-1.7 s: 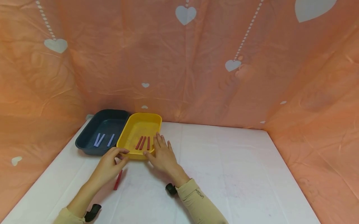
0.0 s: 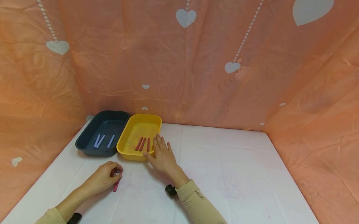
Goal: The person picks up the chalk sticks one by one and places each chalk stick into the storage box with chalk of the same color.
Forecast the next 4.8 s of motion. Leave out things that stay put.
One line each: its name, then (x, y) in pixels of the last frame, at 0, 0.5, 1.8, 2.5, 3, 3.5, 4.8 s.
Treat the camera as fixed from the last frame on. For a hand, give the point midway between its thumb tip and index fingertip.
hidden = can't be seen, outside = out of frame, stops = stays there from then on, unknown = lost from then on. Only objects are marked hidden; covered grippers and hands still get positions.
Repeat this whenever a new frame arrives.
red chalk stick: (117, 184) (113, 185) (125, 161) (131, 145) (134, 143) (137, 144) hidden
left hand: (120, 175) (119, 175) (125, 148) (132, 136) (136, 134) (138, 134) (139, 134)

